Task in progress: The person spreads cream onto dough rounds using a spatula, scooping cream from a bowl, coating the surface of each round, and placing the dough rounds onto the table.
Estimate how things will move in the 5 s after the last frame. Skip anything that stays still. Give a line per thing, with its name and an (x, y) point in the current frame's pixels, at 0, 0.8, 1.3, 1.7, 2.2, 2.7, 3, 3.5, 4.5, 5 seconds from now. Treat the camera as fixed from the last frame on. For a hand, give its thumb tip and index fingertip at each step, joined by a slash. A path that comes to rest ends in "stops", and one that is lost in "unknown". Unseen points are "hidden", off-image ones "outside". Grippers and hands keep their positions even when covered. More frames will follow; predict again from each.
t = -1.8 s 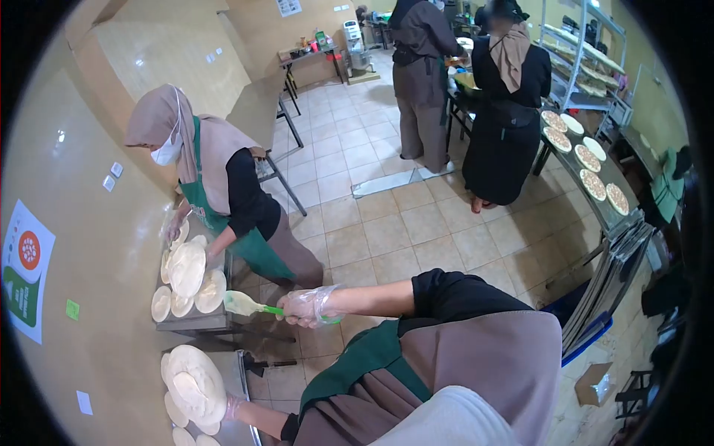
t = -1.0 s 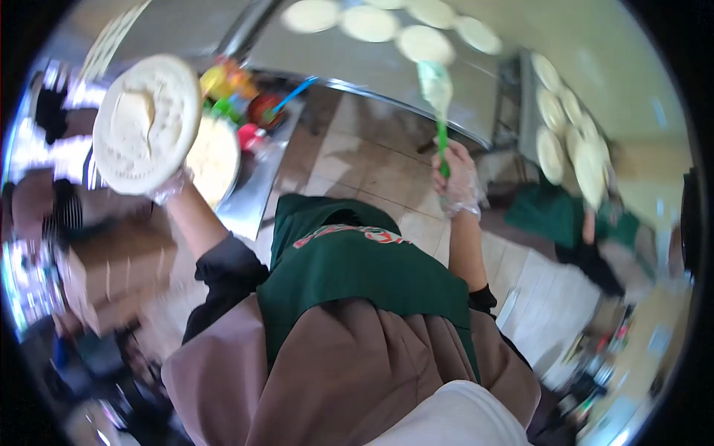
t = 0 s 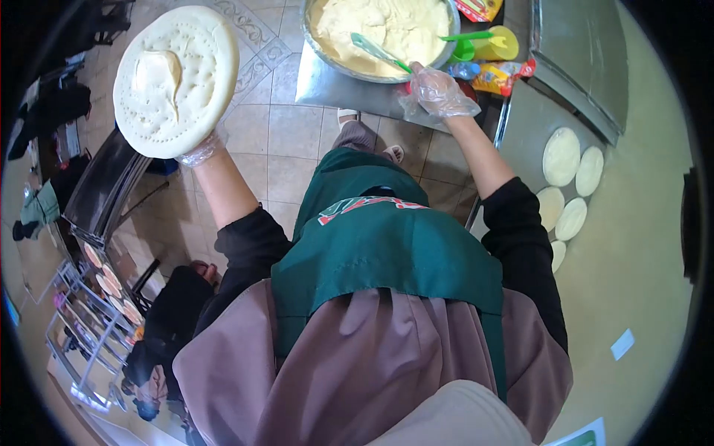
green-handled spatula: (388, 57) (356, 71) (338, 60) (393, 30) (401, 79) (474, 79) (532, 95) (524, 134) (529, 195) (567, 222)
docked dough round: (175, 81) (166, 74) (172, 65) (264, 21) outside (446, 6) (490, 18) (521, 39) (552, 135) (569, 184)
left hand: (256, 318)/(264, 287) (230, 188)/(247, 161) (192, 123)/(214, 93) (217, 39)/(246, 10) outside outside outside (468, 5)/(524, 12) (542, 91)/(578, 101) (556, 145)/(589, 164)
right hand: (412, 74)/(417, 75) (377, 83)/(378, 82) (359, 81)/(359, 80) (419, 76)/(413, 57) (444, 148)/(443, 122) (491, 159)/(502, 136) (529, 176)/(539, 155) (526, 195)/(541, 178) (519, 247)/(529, 234) (544, 264)/(550, 257)

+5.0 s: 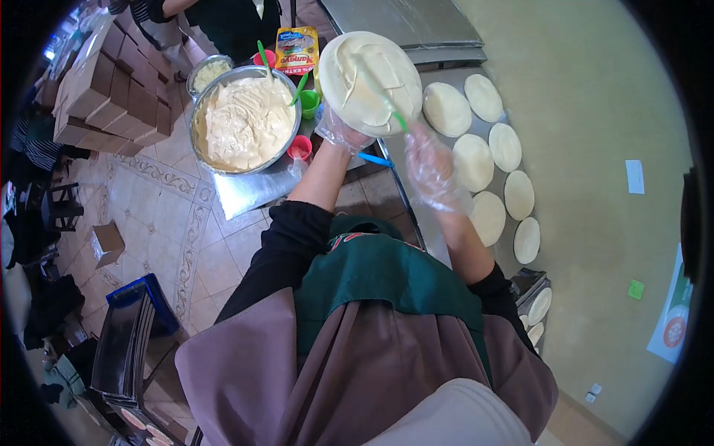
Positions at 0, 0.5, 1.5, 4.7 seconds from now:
green-handled spatula: (387, 99) (415, 106) (385, 125) (453, 152)
docked dough round: (370, 84) (401, 109) (327, 90) (435, 168)
left hand: (333, 76)/(363, 60) (358, 91)/(389, 79) (287, 68)/(323, 55) (421, 136)/(446, 142)
right hand: (415, 141)/(415, 133) (439, 147)/(436, 138) (408, 178)/(402, 155) (462, 186)/(463, 176)

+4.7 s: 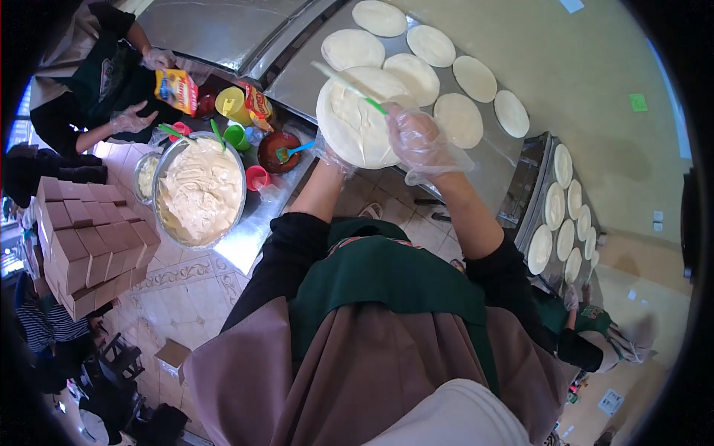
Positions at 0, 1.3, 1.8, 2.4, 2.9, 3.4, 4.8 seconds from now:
green-handled spatula: (361, 95) (407, 102) (379, 136) (463, 108) (474, 122) (484, 111) (511, 96)
docked dough round: (365, 116) (375, 117) (387, 119) (414, 98) (452, 98) (463, 81) hidden
left hand: (330, 99)/(357, 87) (340, 102)/(365, 91) (348, 92)/(380, 81) (390, 71)/(411, 66) (437, 69)/(456, 69) (454, 52)/(469, 53) unknown
right hand: (393, 119)/(388, 108) (421, 137)/(417, 128) (416, 163)/(409, 150) (480, 142)/(475, 132) (497, 150)/(496, 142) (507, 141)/(505, 133) (512, 128)/(514, 121)

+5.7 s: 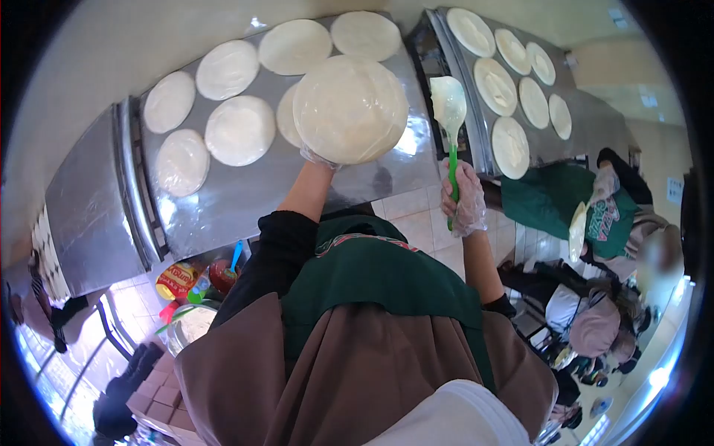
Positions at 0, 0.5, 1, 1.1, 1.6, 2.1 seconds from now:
green-handled spatula: (452, 139) (488, 139) (484, 119) (480, 115) (482, 118) (486, 127)
docked dough round: hidden (396, 121) (389, 111) stops
right hand: (461, 166)/(447, 166) (496, 155)/(486, 159) (495, 134)/(484, 139) (492, 129)/(481, 134) (493, 135)/(482, 139) (498, 143)/(485, 147)

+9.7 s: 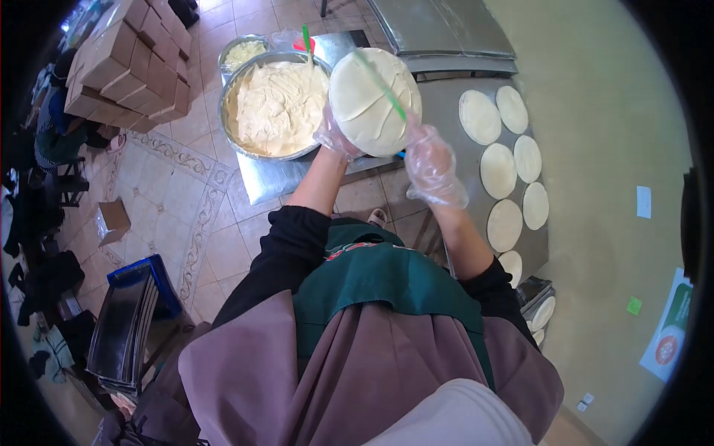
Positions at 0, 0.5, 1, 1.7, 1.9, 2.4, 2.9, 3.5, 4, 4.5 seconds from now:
green-handled spatula: (387, 91) (423, 104) (420, 121) (439, 123) (416, 149) (419, 151) (415, 153) (413, 158) (421, 165) (489, 161)
docked dough round: (375, 101) (380, 102) (376, 102) (379, 91) (378, 88) (378, 85) (386, 85) (393, 74) hidden hidden
left hand: (335, 84)/(363, 71) (344, 84)/(370, 75) (337, 82)/(367, 72) (339, 71)/(368, 63) (338, 65)/(367, 55) (339, 67)/(371, 55) (353, 69)/(393, 59) (367, 68)/(400, 63) unknown
right hand: (416, 141)/(411, 113) (438, 154)/(436, 127) (440, 168)/(437, 146) (460, 170)/(457, 146) (446, 189)/(440, 167) (443, 199)/(442, 175) (437, 202)/(437, 180) (436, 205)/(437, 182) (439, 210)/(441, 189) (486, 195)/(492, 180)

